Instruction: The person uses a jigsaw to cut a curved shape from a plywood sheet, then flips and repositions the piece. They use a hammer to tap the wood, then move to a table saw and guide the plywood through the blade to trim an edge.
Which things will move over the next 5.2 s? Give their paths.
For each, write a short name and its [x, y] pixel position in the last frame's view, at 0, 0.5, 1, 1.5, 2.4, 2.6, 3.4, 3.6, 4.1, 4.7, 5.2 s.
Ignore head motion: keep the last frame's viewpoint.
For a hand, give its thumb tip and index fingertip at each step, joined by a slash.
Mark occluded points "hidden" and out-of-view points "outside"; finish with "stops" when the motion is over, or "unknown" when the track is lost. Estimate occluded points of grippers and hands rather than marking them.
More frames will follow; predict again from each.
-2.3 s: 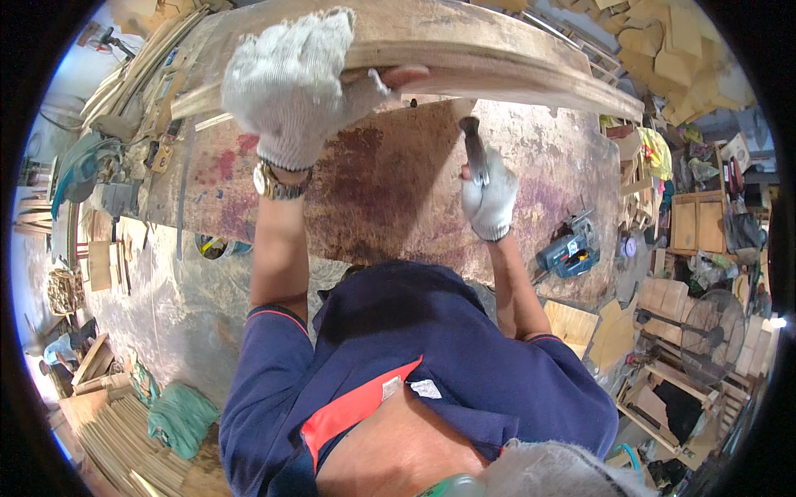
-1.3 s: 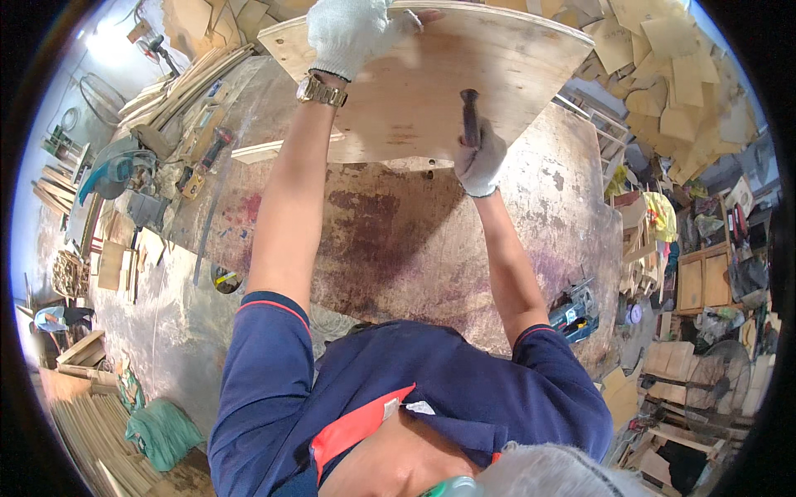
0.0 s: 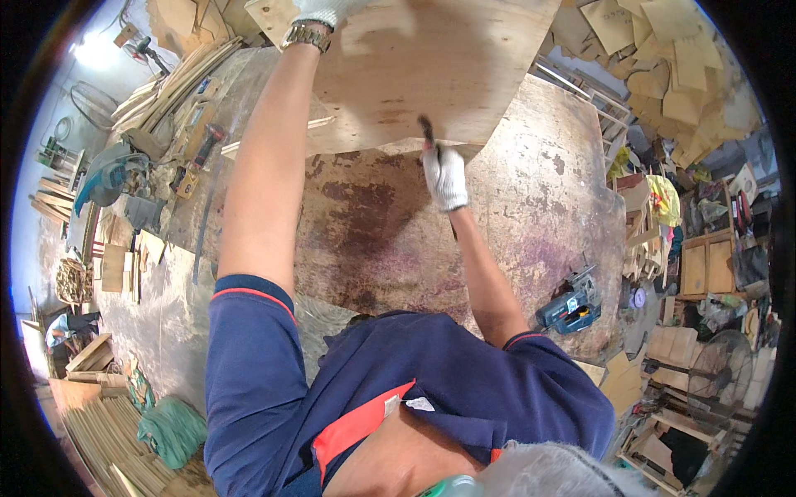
shaped plywood piece: [404, 68] [398, 86] [398, 95] [417, 209] [426, 237] [442, 175] [411, 75] [402, 66] [415, 83] [457, 173] [449, 171]
metal claw hammer: [432, 149] [476, 282] [472, 279] [472, 286] [471, 284] [471, 284] [483, 281] [483, 281] [483, 281] [483, 281] [470, 287]
left hand: outside outside outside [418, 249]/[388, 219] [394, 304]/[379, 288] [393, 204]/[360, 164] outside outside outside [371, 174]/[349, 134] [420, 249]/[398, 212]
right hand: [426, 144]/[429, 157] [475, 264]/[472, 273] [474, 258]/[471, 270] [473, 258]/[469, 268] [476, 270]/[472, 280] [470, 261]/[466, 272] [486, 114]/[525, 104] [482, 84]/[505, 71] [467, 134]/[484, 124] [487, 236]/[502, 256] [476, 294]/[475, 306]

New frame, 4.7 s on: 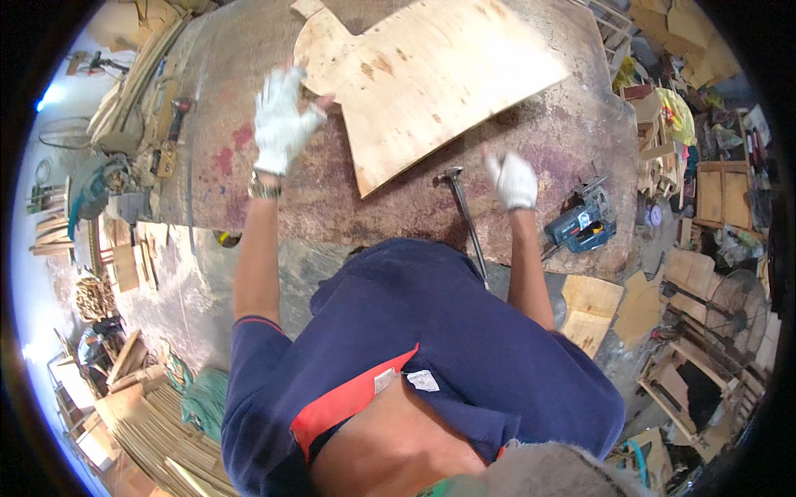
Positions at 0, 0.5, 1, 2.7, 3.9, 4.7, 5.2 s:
metal claw hammer: [465, 219] [463, 204] [505, 162] [533, 168] [514, 117] [513, 131] [518, 146]
left hand: [331, 99]/[299, 65] [409, 169]/[380, 133] unknown
right hand: [478, 147]/[500, 167] [477, 210]/[478, 224] [517, 129]/[516, 130] [528, 181]/[540, 179] [513, 124]/[510, 121] [510, 134]/[514, 133] [471, 103]/[456, 105]

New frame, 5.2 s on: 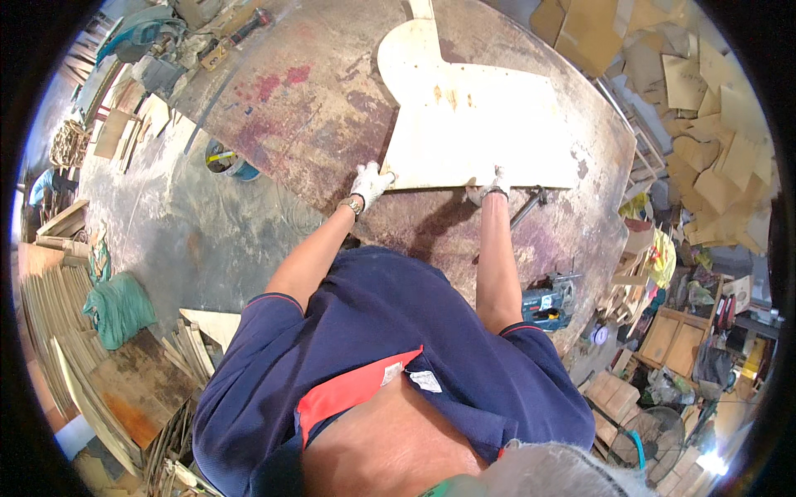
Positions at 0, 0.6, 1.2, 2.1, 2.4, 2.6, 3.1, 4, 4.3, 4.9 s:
shaped plywood piece: [466, 124] [456, 115] [284, 177] [87, 239] [90, 223] [94, 236] [79, 233] [53, 226] [50, 211] [52, 185]
left hand: [396, 175]/[374, 166] [438, 173]/[446, 149] [265, 314]/[263, 302] [92, 308]/[91, 308] [100, 289]/[103, 290] [113, 297]/[117, 296] [100, 281]/[101, 280] [72, 263]/[76, 259] [61, 247]/[66, 246] [58, 216]/[63, 219]
right hand: [499, 162]/[485, 157] [484, 168]/[481, 173] [435, 198]/[444, 188] [173, 154]/[190, 128] [149, 163]/[150, 169] [127, 179]/[132, 187] [89, 194]/[95, 197] [54, 203]/[59, 199] [54, 189]/[58, 186] [54, 167]/[57, 165]

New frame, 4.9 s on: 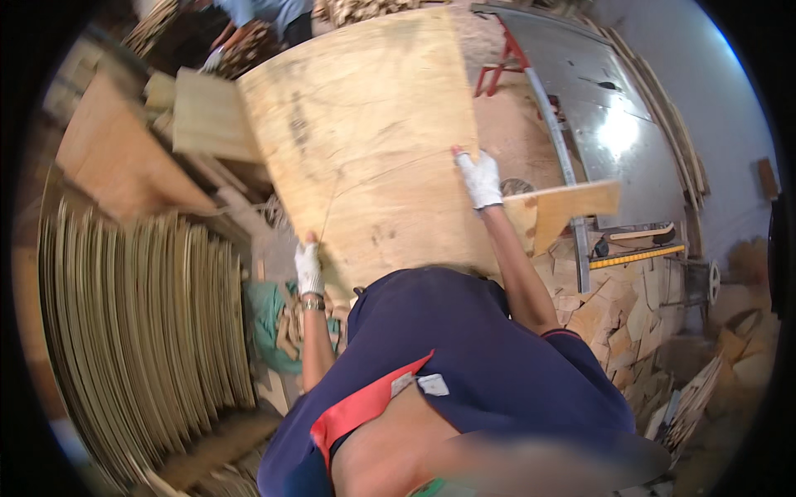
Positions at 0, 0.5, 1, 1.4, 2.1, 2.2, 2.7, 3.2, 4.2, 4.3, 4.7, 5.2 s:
shaped plywood piece: [386, 168] [406, 45] [463, 49] [520, 86] [589, 118] [589, 118] [589, 118] [589, 118] [589, 118] [592, 119] [577, 171] [571, 123]
left hand: [308, 237]/[312, 243] [317, 102]/[320, 119] [404, 45]/[393, 55] [487, 62]/[475, 64] [537, 81]/[544, 77] [524, 73]/[539, 71] [516, 61]/[532, 60] [517, 59]/[533, 58] [517, 63]/[530, 63] [517, 63]/[531, 62] [507, 64]/[518, 58] [529, 82]/[523, 83]
right hand: [451, 150]/[455, 155] [462, 55]/[465, 67] [509, 76]/[509, 87] [549, 142]/[544, 157] [580, 136]/[578, 142] [531, 105]/[527, 110] [505, 120]/[505, 119] [494, 124]/[496, 124] [514, 166]/[510, 177] [543, 181]/[541, 198] [553, 269]/[542, 281] [514, 210]/[505, 218]

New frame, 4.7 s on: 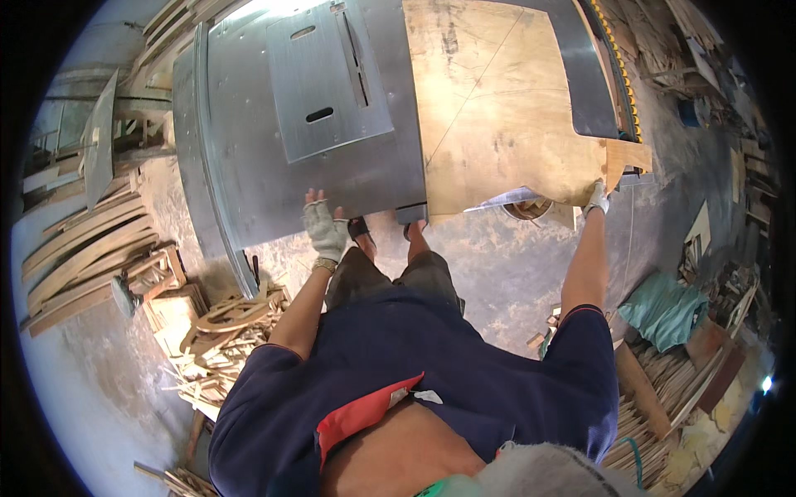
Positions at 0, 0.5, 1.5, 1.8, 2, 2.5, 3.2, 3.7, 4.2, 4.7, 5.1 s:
shaped plywood piece: [498, 109] [478, 137] [384, 226] [409, 211] [423, 208] [425, 192] [423, 169] [425, 163] [425, 160] stops
left hand: [338, 208]/[320, 191] [379, 179]/[367, 180] [363, 296]/[377, 300] [419, 283]/[432, 291] [432, 305]/[425, 300] [369, 239]/[342, 197] [376, 220]/[342, 180] [371, 211]/[338, 172] stops
right hand: [600, 177]/[598, 181] [558, 222]/[554, 223] [538, 226]/[538, 215] [460, 275]/[445, 271] [449, 280]/[445, 277] [441, 290]/[489, 266] [442, 276]/[487, 252] [436, 273]/[482, 247] [436, 275]/[482, 247] [439, 272]/[484, 243] [440, 268]/[485, 240]

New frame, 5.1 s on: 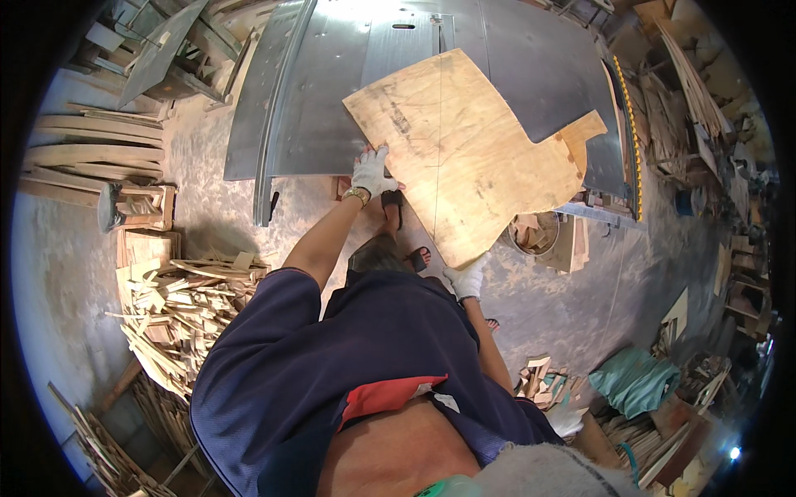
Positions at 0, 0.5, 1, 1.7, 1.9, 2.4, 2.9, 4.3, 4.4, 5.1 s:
left hand: [402, 188]/[383, 145] [401, 187]/[381, 144] [402, 186]/[382, 143] [406, 192]/[386, 145] [406, 191]/[386, 143] [409, 204]/[388, 155] [410, 199]/[388, 152] [410, 191]/[388, 144] stops

